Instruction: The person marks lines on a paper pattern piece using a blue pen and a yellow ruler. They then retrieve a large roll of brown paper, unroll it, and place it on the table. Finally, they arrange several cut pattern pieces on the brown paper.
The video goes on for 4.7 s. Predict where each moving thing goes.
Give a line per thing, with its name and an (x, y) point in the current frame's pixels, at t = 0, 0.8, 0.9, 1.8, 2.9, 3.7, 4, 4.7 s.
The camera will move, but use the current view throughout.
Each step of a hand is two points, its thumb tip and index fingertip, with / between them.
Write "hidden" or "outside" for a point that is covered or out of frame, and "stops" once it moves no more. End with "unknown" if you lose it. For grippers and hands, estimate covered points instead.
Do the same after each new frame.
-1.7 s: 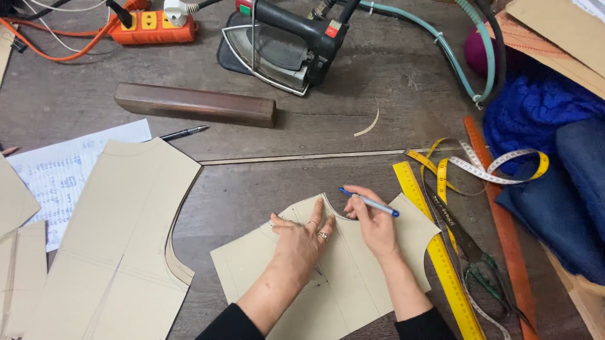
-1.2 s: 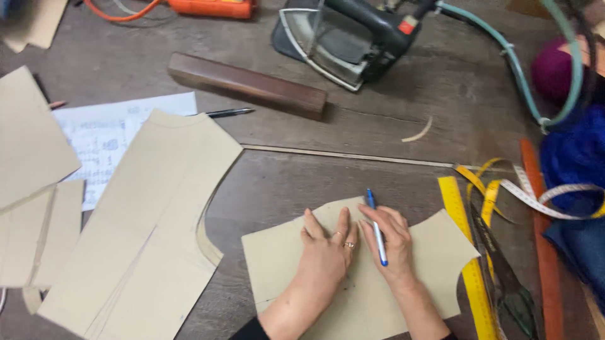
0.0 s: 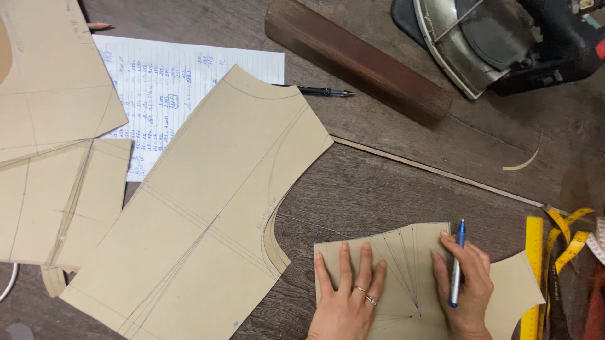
blue pen: (457, 264) (492, 272) (506, 269) (514, 263) (560, 299) outside outside outside
beige bodice pattern with blue dart lines: (421, 307) (421, 307) (421, 307) (421, 307) (421, 307) (413, 308) (420, 330) (538, 248)
left hand: (377, 291)/(385, 261) (425, 277)/(444, 249) (429, 272)/(447, 245) (420, 270)/(446, 241) (418, 286)/(449, 250) (335, 279)/(322, 263) (334, 301)/(332, 292) (412, 325)/(417, 305)
right hand: (435, 255)/(446, 242) (478, 258)/(474, 239) (494, 256)/(487, 235) (498, 253)/(490, 244) (541, 284)/(529, 278) outside/(517, 324) outside (588, 331)/outside

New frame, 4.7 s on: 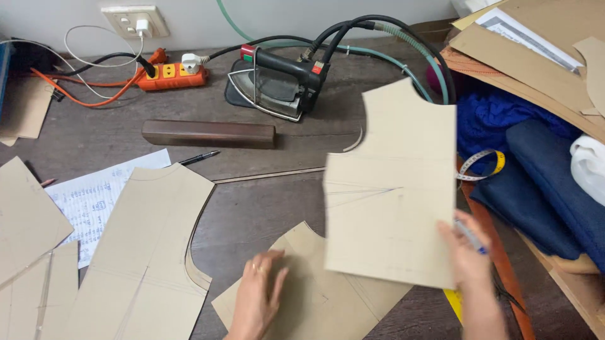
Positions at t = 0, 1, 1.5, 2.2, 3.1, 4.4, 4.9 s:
blue pen: (469, 235) (335, 258) (345, 259) (342, 261) (343, 259) (380, 234) (398, 226)
beige bodice pattern with blue dart lines: (395, 189) (403, 191) (403, 191) (403, 191) (403, 191) (412, 185) (425, 173)
left hand: (284, 272)/(283, 256) (266, 307)/(273, 286) (269, 310)/(274, 288) (264, 312)/(270, 291) (264, 313)/(270, 290) (267, 309)/(272, 288) (268, 309)/(273, 287)
right hand: (440, 226)/(451, 214) (324, 253)/(316, 242) (333, 255)/(326, 244) (328, 256)/(323, 245) (330, 255)/(324, 246) (379, 251)/(366, 222) (391, 236)/(384, 209)

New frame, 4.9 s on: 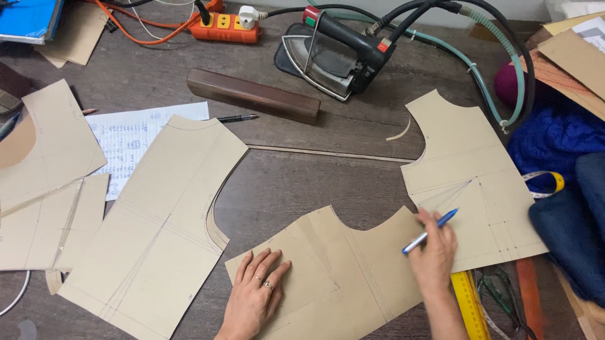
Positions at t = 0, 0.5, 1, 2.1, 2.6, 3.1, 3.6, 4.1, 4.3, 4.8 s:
blue pen: (429, 231) (360, 252) (363, 250) (488, 317) (439, 300) (395, 285) (379, 277) (424, 215) (407, 218) (366, 220)
yellow ruler: (461, 285) (461, 285) (461, 285) (469, 276) (389, 259) (317, 244) (285, 283) (281, 276) (274, 275) (275, 261)
tan bodice pattern with faint lines: (333, 280) (333, 280) (333, 280) (333, 280) (330, 265) (325, 250) (344, 277) stops
left hand: (279, 282)/(288, 262) (278, 280)/(287, 260) (276, 268)/(287, 256) (280, 286)/(287, 263) (284, 291)/(283, 267) (291, 283)/(280, 267) (283, 285)/(281, 302) (280, 282)/(276, 275) (273, 280)/(273, 291) (274, 267)/(274, 273)
right hand: (418, 240)/(419, 210) (349, 250)/(346, 236) (348, 246)/(346, 235) (467, 331)/(470, 298) unknown

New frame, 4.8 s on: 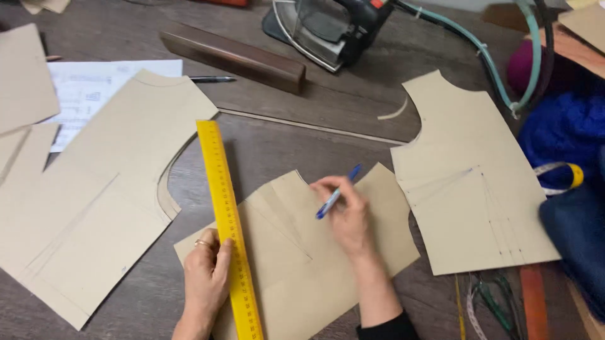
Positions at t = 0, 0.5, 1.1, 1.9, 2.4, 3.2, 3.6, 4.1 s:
blue pen: (337, 193) (482, 201) (496, 227) (469, 266) (392, 198) (467, 198) (494, 209) (495, 216)
yellow ruler: (231, 238) (231, 244) (232, 257) (232, 270) (226, 269) (228, 252) (232, 247) (229, 259)
beige bodice pattern with blue dart lines: (471, 172) (471, 172) (471, 172) (472, 172) (448, 177) (433, 171) (433, 171) (433, 184)
left hand: (227, 243)/(227, 251) (225, 245)/(226, 250) (227, 245)/(226, 254) (232, 248)/(225, 260) (226, 260)/(216, 272) (225, 263)/(227, 266) (226, 263)/(225, 268) (228, 264)/(222, 273)
right hand: (321, 191)/(319, 187) (449, 193)/(460, 188) (458, 213)/(461, 212) (464, 271)/(449, 245) (387, 209)/(380, 174) (436, 186)/(450, 175) (463, 200)/(485, 189) (485, 221)/(482, 196)

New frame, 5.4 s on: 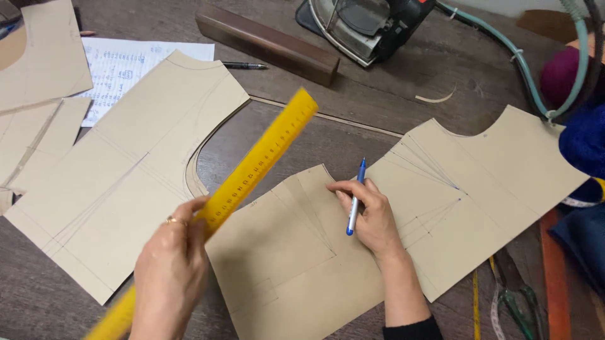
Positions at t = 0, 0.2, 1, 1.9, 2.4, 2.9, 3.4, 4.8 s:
blue pen: (356, 197) (357, 194) (369, 188) (548, 226) (514, 259) (465, 257) (437, 241) (450, 184)
yellow ruler: (200, 223) (166, 233) (252, 192) (258, 186) (217, 206) (206, 209) (224, 201) (203, 212)
beige bodice pattern with blue dart lines: (461, 194) (461, 194) (461, 194) (459, 192) (411, 232) (368, 237) (342, 233) (345, 247)
tan bodice pattern with faint lines: (317, 259) (319, 258) (319, 255) (301, 186) stops
left hand: (199, 224)/(209, 203) (202, 198)/(203, 196) (295, 157)/(294, 155) (292, 162)/(291, 162) (252, 178)/(253, 181) (259, 178)/(245, 183) (230, 182)/(227, 173) (278, 204)/(278, 204)
right hand: (338, 196)/(329, 189) (338, 193)/(329, 186) (352, 180)/(348, 175) (516, 210)/(529, 205) (480, 258)/(474, 256) (435, 264)/(421, 268) (406, 249)/(397, 248) (419, 178)/(428, 170)

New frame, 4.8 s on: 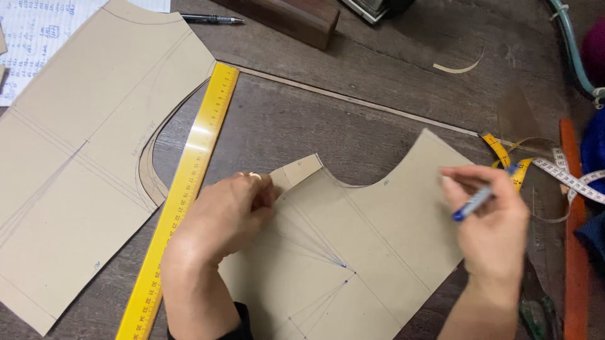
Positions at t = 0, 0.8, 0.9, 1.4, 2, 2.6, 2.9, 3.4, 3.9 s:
blue pen: (484, 194) (376, 196) (376, 194) (368, 168) (356, 172) (358, 191) (353, 174) (350, 167) (348, 168)
beige bodice pattern with blue dart lines: (346, 268) (336, 289) (336, 289) (330, 265) (324, 266) (309, 269) (312, 266) stops
left hand: (261, 215)/(262, 215) (240, 229)/(229, 215) (238, 225)/(230, 211) (254, 204)/(248, 205) (247, 227)/(230, 229) (227, 225)/(222, 229) (231, 224)/(222, 228) (240, 220)/(224, 224) (242, 219)/(222, 224)
right hand: (442, 183)/(454, 173) (346, 202)/(348, 182) (348, 200)/(350, 179) (342, 181)/(342, 160) (327, 181)/(328, 170) (333, 206)/(328, 181) (328, 187)/(329, 180) (326, 177)/(326, 174) (325, 178)/(323, 174)

